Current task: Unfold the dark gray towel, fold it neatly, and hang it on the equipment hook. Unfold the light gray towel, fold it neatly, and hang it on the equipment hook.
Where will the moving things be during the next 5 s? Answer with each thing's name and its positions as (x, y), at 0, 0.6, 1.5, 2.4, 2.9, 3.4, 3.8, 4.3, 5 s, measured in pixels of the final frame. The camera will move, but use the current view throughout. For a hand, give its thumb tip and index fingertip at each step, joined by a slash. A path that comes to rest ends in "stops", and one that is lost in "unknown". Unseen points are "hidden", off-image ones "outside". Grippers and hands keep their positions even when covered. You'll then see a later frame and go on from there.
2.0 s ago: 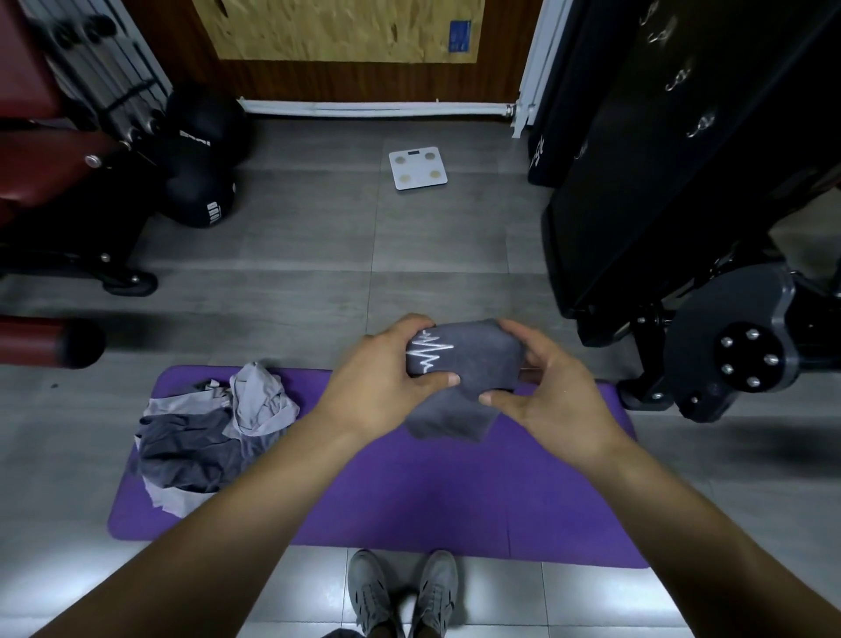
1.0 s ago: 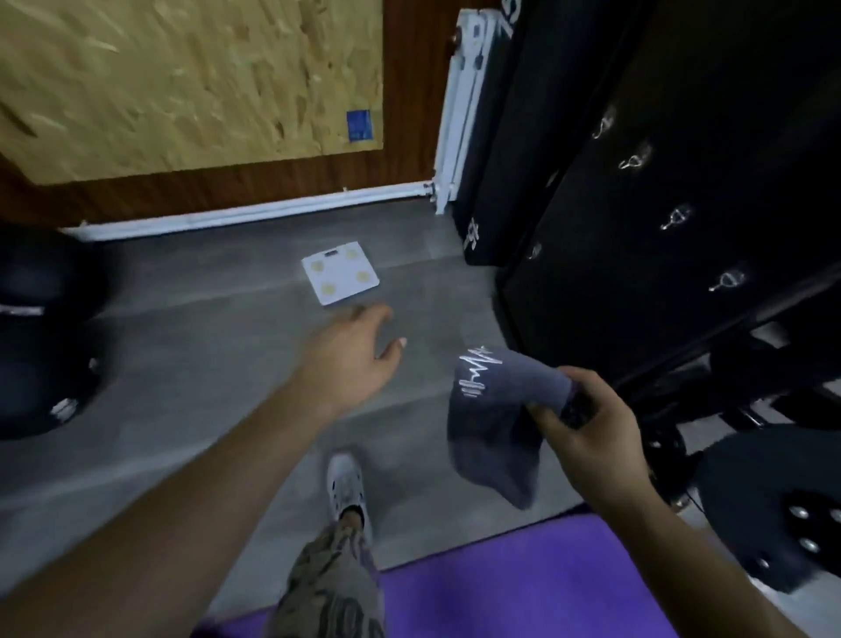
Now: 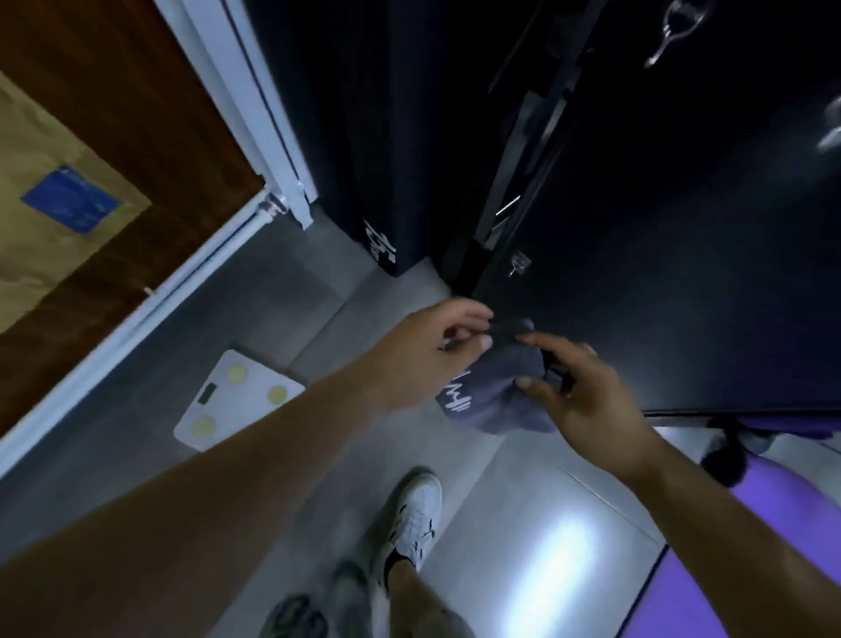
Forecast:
dark gray towel with white logo: (497, 384) (468, 301) (493, 286) (490, 284) (492, 291) (522, 300) (580, 345) hidden hidden
left hand: (483, 342)/(491, 319) (476, 303)/(504, 284) (502, 264)/(500, 263) (502, 264)/(501, 262) (497, 279)/(503, 264) (511, 297)/(523, 285) (658, 498)/(679, 465) outside outside
right hand: (525, 381)/(517, 337) (501, 305)/(496, 287) (522, 289)/(521, 276) (502, 289)/(520, 274) (509, 290)/(514, 272) (530, 389)/(538, 376) (563, 608)/(589, 599) outside outside

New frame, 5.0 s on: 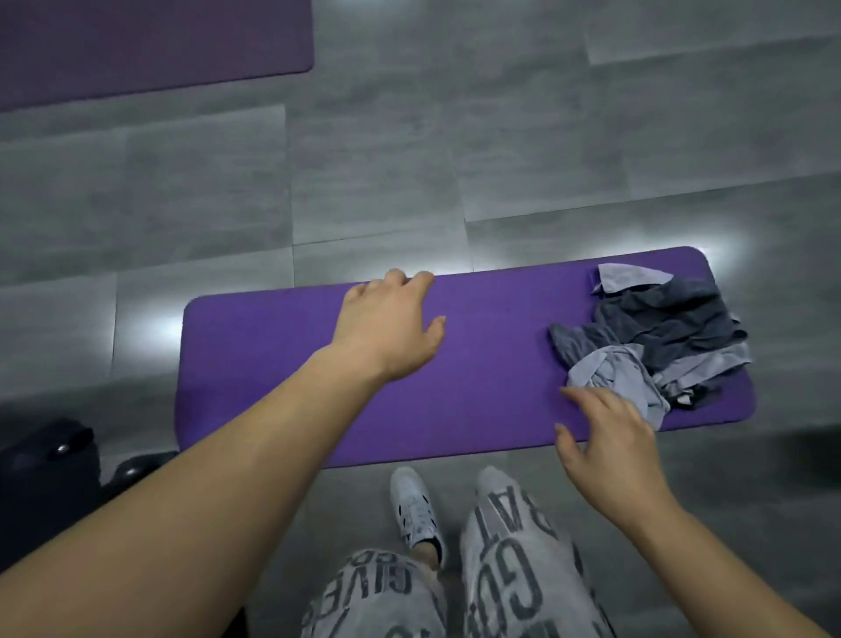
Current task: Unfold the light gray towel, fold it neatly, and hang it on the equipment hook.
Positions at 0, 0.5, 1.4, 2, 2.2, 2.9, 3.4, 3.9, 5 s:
light gray towel: (618, 378) (618, 378) (618, 378) (618, 378) (618, 378) (635, 374) (685, 298) (528, 267) (375, 340)
left hand: (441, 314)/(427, 276) (553, 68)/(551, 49) (704, 85)/(718, 95) (668, 280)/(672, 288) (644, 328)/(649, 338) (650, 361)/(650, 355) (737, 297)/(725, 305) (545, 276)/(549, 280) (390, 340)/(395, 339)
right hand: (561, 429)/(567, 396) (590, 187)/(604, 174) (646, 135)/(666, 146) (620, 295)/(630, 315) (615, 339)/(623, 360) (630, 371)/(641, 384) (680, 296)/(694, 305) (529, 253)/(534, 270) (368, 345)/(364, 344)

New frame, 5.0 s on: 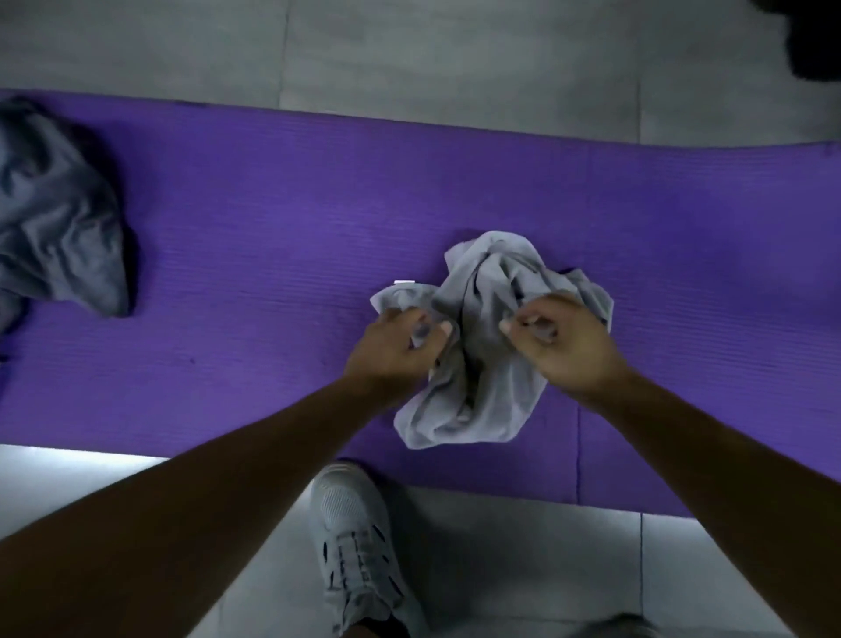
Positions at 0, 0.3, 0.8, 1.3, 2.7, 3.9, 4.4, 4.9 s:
light gray towel: (482, 342) (479, 349) (495, 320) (504, 321) (489, 337) (485, 318) (451, 301) (433, 309)
left hand: (449, 323)/(436, 333) (410, 289)/(398, 290) (408, 215)/(409, 231) (489, 232)/(470, 211) (503, 268)/(496, 240) (495, 222)/(485, 200) (363, 153)/(375, 148) (270, 198)/(275, 210)
right hand: (504, 324)/(513, 331) (481, 263)/(492, 248) (538, 201)/(531, 235) (558, 242)/(562, 250) (547, 254)/(532, 249) (521, 219)/(525, 227) (544, 278)/(535, 295) (531, 316)/(538, 319)

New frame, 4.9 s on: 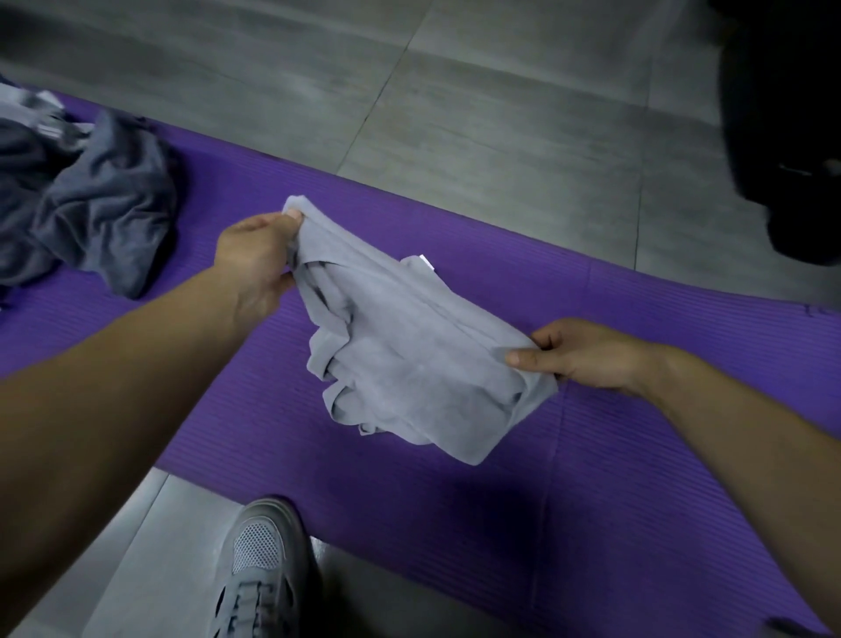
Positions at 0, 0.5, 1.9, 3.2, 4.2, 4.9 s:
light gray towel: (414, 345) (407, 346) (374, 327) (335, 316) (336, 328) (354, 323)
left hand: (301, 211)/(302, 222) (240, 233)/(246, 243) (100, 296)/(100, 315) (137, 320)/(115, 301) (397, 284)/(405, 268) (435, 281)/(446, 270)
right hand: (502, 362)/(512, 376) (502, 344)/(492, 348) (497, 223)/(480, 234) (272, 205)/(296, 179) (401, 317)/(418, 310) (454, 278)/(454, 287)

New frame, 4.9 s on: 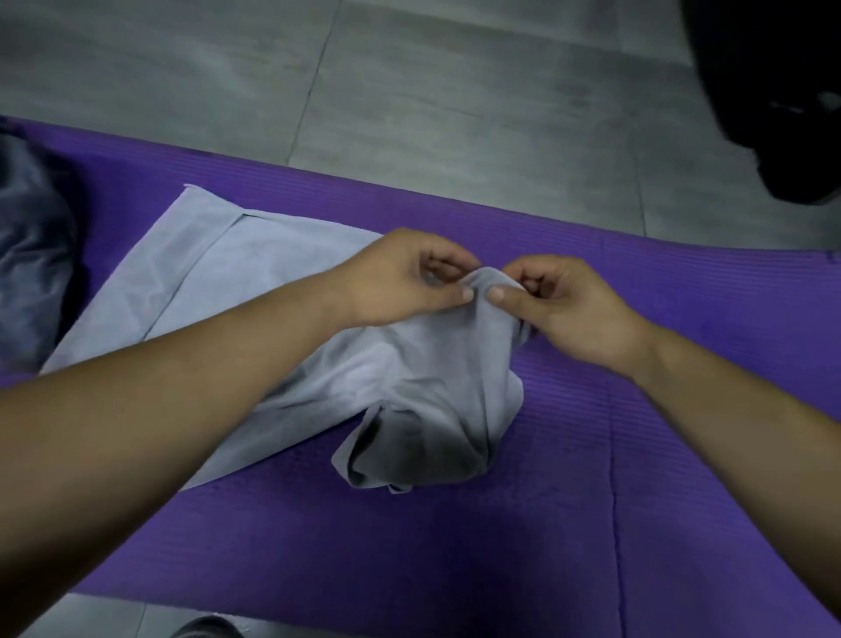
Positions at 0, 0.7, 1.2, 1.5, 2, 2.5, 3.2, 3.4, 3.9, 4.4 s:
light gray towel: (355, 358) (394, 366) (458, 372) (512, 379) (563, 390) (518, 359) (555, 387) (581, 397) (553, 409) (529, 427)
left hand: (461, 296)/(470, 279) (467, 279)/(467, 245) (584, 260)/(579, 272) (630, 298)/(607, 312) (659, 281)/(653, 257) (628, 413)/(600, 368) (658, 439)/(614, 375) (677, 442)/(635, 390) (668, 475)/(642, 406) (599, 355)/(570, 310)
right hand: (488, 290)/(491, 302) (630, 311)/(626, 331) (711, 363)/(673, 363) (832, 336)/(779, 341) (819, 299)/(808, 299) (703, 407)/(703, 424) (765, 498)/(769, 519) (828, 486)/(835, 499) (807, 510)/(825, 533) (707, 367)/(718, 336)

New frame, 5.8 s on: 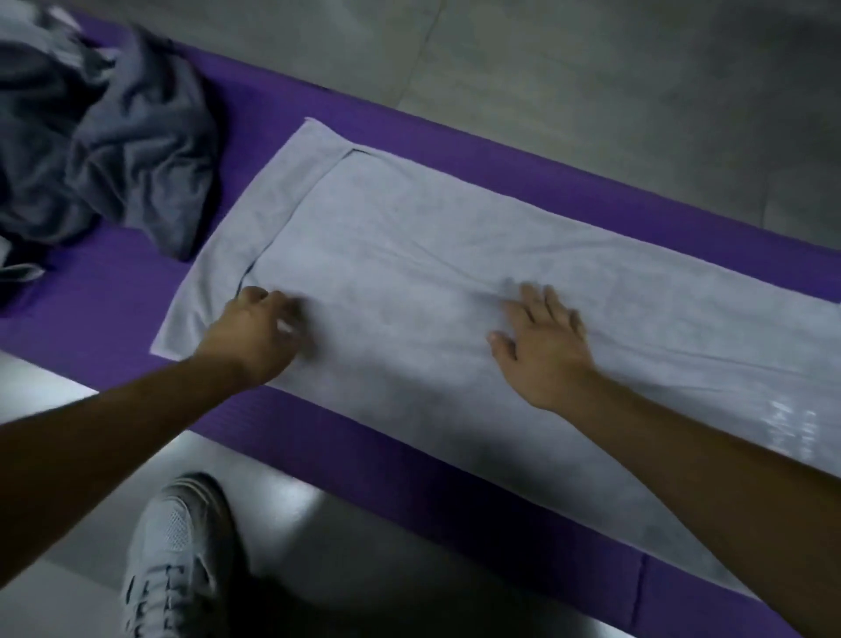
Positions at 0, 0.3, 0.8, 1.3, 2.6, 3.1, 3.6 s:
light gray towel: (480, 335) (434, 358) (409, 314) (393, 305) (617, 372) (617, 373) (677, 428)
left hand: (305, 341)/(294, 311) (201, 303)/(193, 296) (169, 317)/(151, 336) (141, 321)/(127, 321) (839, 615)/(838, 630) outside (508, 455)/(453, 467)
right hand: (494, 333)/(507, 301) (331, 255)/(334, 242) (302, 136)/(320, 130) (277, 51)/(293, 78) outside (836, 362)/outside (618, 294)/(616, 275)

